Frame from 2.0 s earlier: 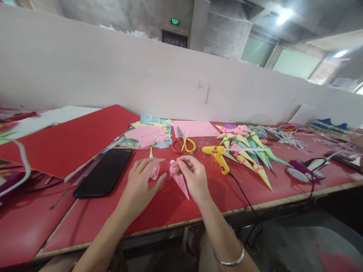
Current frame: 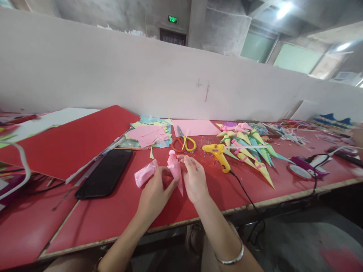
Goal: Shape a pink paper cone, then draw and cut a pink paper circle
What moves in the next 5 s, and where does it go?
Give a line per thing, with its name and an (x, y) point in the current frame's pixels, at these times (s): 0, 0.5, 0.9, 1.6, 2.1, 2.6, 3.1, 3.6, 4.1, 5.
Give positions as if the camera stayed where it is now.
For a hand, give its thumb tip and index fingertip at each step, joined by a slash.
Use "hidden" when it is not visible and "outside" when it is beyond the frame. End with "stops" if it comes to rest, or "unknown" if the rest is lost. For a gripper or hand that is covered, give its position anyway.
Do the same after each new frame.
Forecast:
pink paper cone with clay topping: (175, 169) (168, 171) (166, 174) (164, 173) (164, 175) (166, 174) (166, 173) (171, 165) (182, 166) (182, 160)
small plastic bag of pink clay: (145, 174) (145, 174) (145, 174) (145, 174) (145, 174) (145, 174) (145, 174) (145, 174) (148, 176) (157, 176)
left hand: (177, 177)/(171, 174) (173, 173)/(166, 162) (173, 174)/(166, 164) (173, 174)/(167, 162) (172, 175)/(168, 161) (174, 176)/(170, 163) (173, 178)/(169, 163) (174, 180)/(164, 157) (148, 177)/(149, 179) (162, 178)/(156, 180)
right hand: (185, 156)/(181, 159) (178, 161)/(176, 162) (179, 161)/(177, 156) (169, 171)/(162, 168) (170, 170)/(162, 168) (168, 171)/(169, 160) (167, 170)/(165, 163) (169, 171)/(169, 158) (180, 168)/(182, 159) (163, 177)/(159, 174)

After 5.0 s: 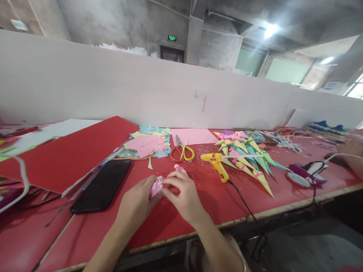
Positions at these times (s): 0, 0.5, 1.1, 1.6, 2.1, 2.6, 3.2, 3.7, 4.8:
pink paper cone with clay topping: (181, 172) (181, 172) (181, 172) (181, 172) (181, 172) (181, 172) (181, 172) (183, 175) (156, 184)
small plastic bag of pink clay: (157, 187) (159, 188) (159, 188) (158, 188) (160, 191) (154, 182) (150, 183) (148, 187) hidden
left hand: (161, 189)/(155, 191) (166, 191)/(160, 191) (165, 190)/(160, 191) (165, 189)/(160, 190) (164, 192)/(161, 192) (156, 187)/(153, 184) (154, 183)/(149, 169) (157, 181)/(158, 180) (153, 178)/(155, 168)
right hand: (162, 188)/(158, 185) (165, 184)/(162, 187) (167, 181)/(166, 182) (164, 186)/(158, 179) (165, 188)/(161, 190) (193, 164)/(191, 175) (189, 169)/(185, 166) (184, 181)/(187, 182) (175, 178)/(167, 176)

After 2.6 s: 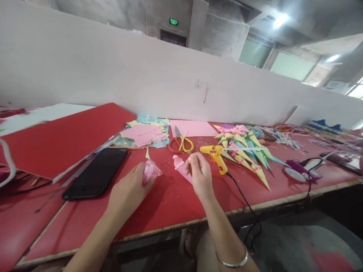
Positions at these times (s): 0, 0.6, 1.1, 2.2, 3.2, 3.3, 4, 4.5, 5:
pink paper cone with clay topping: (183, 168) (183, 168) (182, 166) (152, 173) (155, 172) stops
small plastic bag of pink clay: (150, 172) (146, 172) (144, 177) hidden (134, 178) stops
left hand: (153, 177)/(149, 174) (150, 173)/(146, 159) (154, 170)/(155, 170) (150, 168)/(151, 158) (162, 174)/(154, 155) (161, 173)/(153, 155) (166, 178)/(156, 158) stops
right hand: (192, 155)/(189, 166) (187, 160)/(184, 157) (182, 172)/(184, 174) (172, 168)/(164, 166) (175, 164)/(171, 161) (174, 164)/(172, 161) (162, 174)/(157, 173) (162, 173)/(159, 169) (162, 173)/(159, 172)

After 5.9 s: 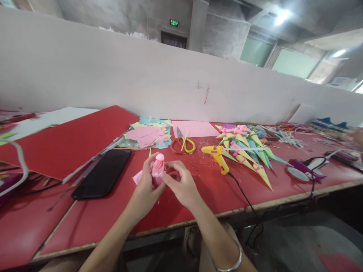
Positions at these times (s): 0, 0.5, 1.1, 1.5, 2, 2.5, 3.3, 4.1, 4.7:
pink paper cone with clay topping: (158, 171) (162, 172) (166, 171) (168, 170) (175, 169) (174, 181) (166, 190) stops
small plastic bag of pink clay: (138, 178) (138, 178) (138, 178) (138, 178) (150, 174) (151, 176) (157, 179) (152, 179) (144, 169)
left hand: (167, 176)/(158, 155) (169, 178)/(157, 152) (169, 188)/(168, 193) (167, 183)/(164, 185) (158, 175)/(158, 166) (149, 180)/(151, 173) (166, 180)/(163, 179) (157, 179)/(154, 181) (150, 171)/(148, 162)
right hand: (161, 176)/(161, 167) (162, 177)/(164, 167) (163, 178)/(162, 165) (166, 175)/(164, 163) (179, 161)/(176, 157) (172, 169)/(174, 167) (160, 180)/(154, 173) (176, 163)/(175, 165) (174, 165)/(171, 162)

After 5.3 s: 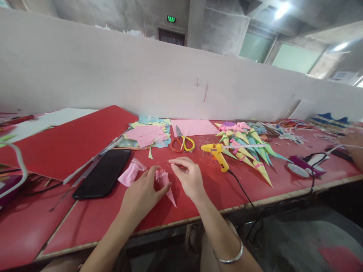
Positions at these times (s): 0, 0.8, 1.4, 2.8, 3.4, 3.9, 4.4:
pink paper cone with clay topping: (166, 184) (166, 171) (154, 170) (151, 168) (159, 172) (163, 177) (162, 194)
small plastic bag of pink clay: (131, 173) (131, 173) (131, 173) (131, 173) (131, 173) (131, 173) (133, 161)
left hand: (167, 181)/(160, 171) (163, 170)/(158, 155) (160, 171)/(153, 156) (158, 168)/(154, 163) (168, 171)/(162, 168) (170, 176)/(163, 175) (158, 169)/(151, 165)
right hand: (173, 165)/(168, 163) (175, 162)/(170, 160) (165, 166)/(161, 161) (173, 163)/(169, 161) (170, 165)/(168, 165) (172, 164)/(170, 164) (171, 164)/(166, 168)

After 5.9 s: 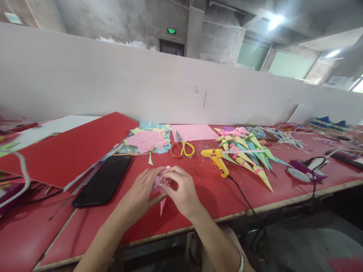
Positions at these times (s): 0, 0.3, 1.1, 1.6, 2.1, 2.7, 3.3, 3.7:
pink paper cone with clay topping: (163, 202) (163, 202) (163, 202) (163, 202) (163, 202) (163, 202) (163, 202) (166, 180)
small plastic bag of pink clay: (159, 182) (158, 183) (159, 182) (158, 181) (159, 184) (146, 177) (151, 179) (137, 182)
left hand: (167, 190)/(166, 171) (164, 191)/(165, 170) (166, 183)/(162, 167) (164, 183)/(162, 167) (162, 185)/(165, 169) (156, 178)/(150, 160) (158, 178)/(157, 169) (164, 186)/(163, 175)
right hand: (160, 183)/(156, 180) (158, 185)/(154, 184) (167, 172)/(165, 172) (165, 174)/(163, 170) (166, 178)/(162, 178) (174, 169)/(172, 171) (178, 165)/(175, 164) (174, 168)/(172, 169)

